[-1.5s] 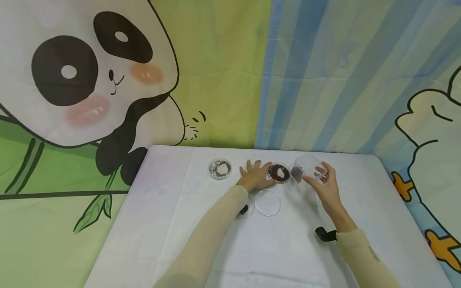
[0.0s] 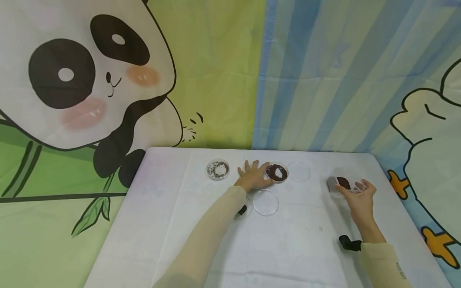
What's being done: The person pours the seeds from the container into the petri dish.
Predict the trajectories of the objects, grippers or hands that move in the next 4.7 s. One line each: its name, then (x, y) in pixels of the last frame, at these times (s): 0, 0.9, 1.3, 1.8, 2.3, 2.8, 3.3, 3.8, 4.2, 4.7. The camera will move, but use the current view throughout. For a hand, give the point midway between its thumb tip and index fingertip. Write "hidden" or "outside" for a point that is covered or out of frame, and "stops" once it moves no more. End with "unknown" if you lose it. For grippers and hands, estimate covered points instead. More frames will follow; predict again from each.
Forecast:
clear petri dish lid: (299, 171) (299, 171) (299, 171) (299, 171) (299, 171) (300, 174) (302, 173) (297, 171) (290, 169) (283, 169)
right hand: (351, 182) (352, 174) (323, 168) (304, 168) (302, 174) (302, 173) (302, 172) (294, 169) (286, 167) (280, 167)

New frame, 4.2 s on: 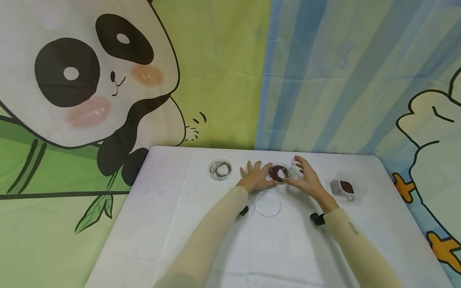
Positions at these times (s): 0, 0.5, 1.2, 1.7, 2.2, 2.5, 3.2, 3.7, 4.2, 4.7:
clear petri dish lid: (292, 170) (286, 170) (280, 170) (277, 171) stops
right hand: (289, 168) (282, 168) (278, 169) (275, 169) (274, 170) (274, 170) (286, 176) (296, 192) (313, 192) (351, 185)

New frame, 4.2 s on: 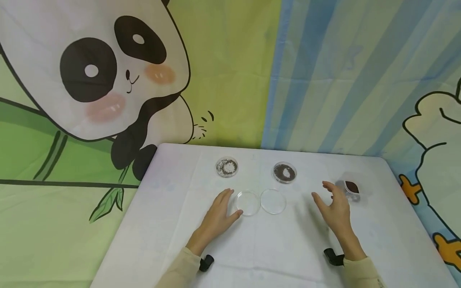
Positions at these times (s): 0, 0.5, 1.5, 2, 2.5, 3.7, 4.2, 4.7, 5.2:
clear plastic seed container: (352, 187) (351, 186) (340, 184) (314, 181) (292, 185) (268, 192) (265, 192) stops
right hand: (319, 190) (356, 184) (346, 182) (317, 181) (291, 186) (262, 195) (260, 197) stops

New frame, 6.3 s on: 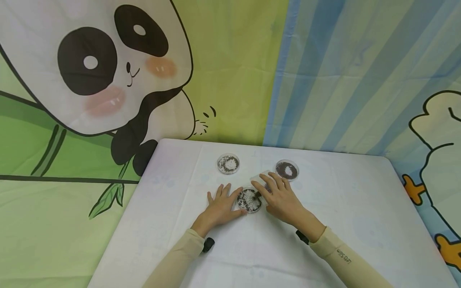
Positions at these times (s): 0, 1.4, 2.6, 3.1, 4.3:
clear plastic seed container: (264, 188) (264, 190) (290, 185) (317, 176) (334, 179)
right hand: (259, 193) (261, 193) (294, 186) (322, 176) (342, 173)

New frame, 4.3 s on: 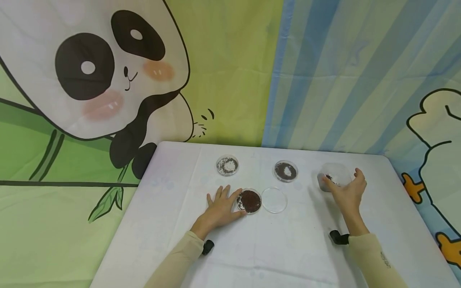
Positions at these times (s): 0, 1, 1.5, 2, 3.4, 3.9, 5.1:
clear petri dish lid: (274, 200) (274, 200) (274, 200) (274, 200) (266, 197) (260, 197) (248, 200)
right hand: (340, 173) (291, 189) (278, 201) (277, 202) (263, 196) (255, 196) (243, 200)

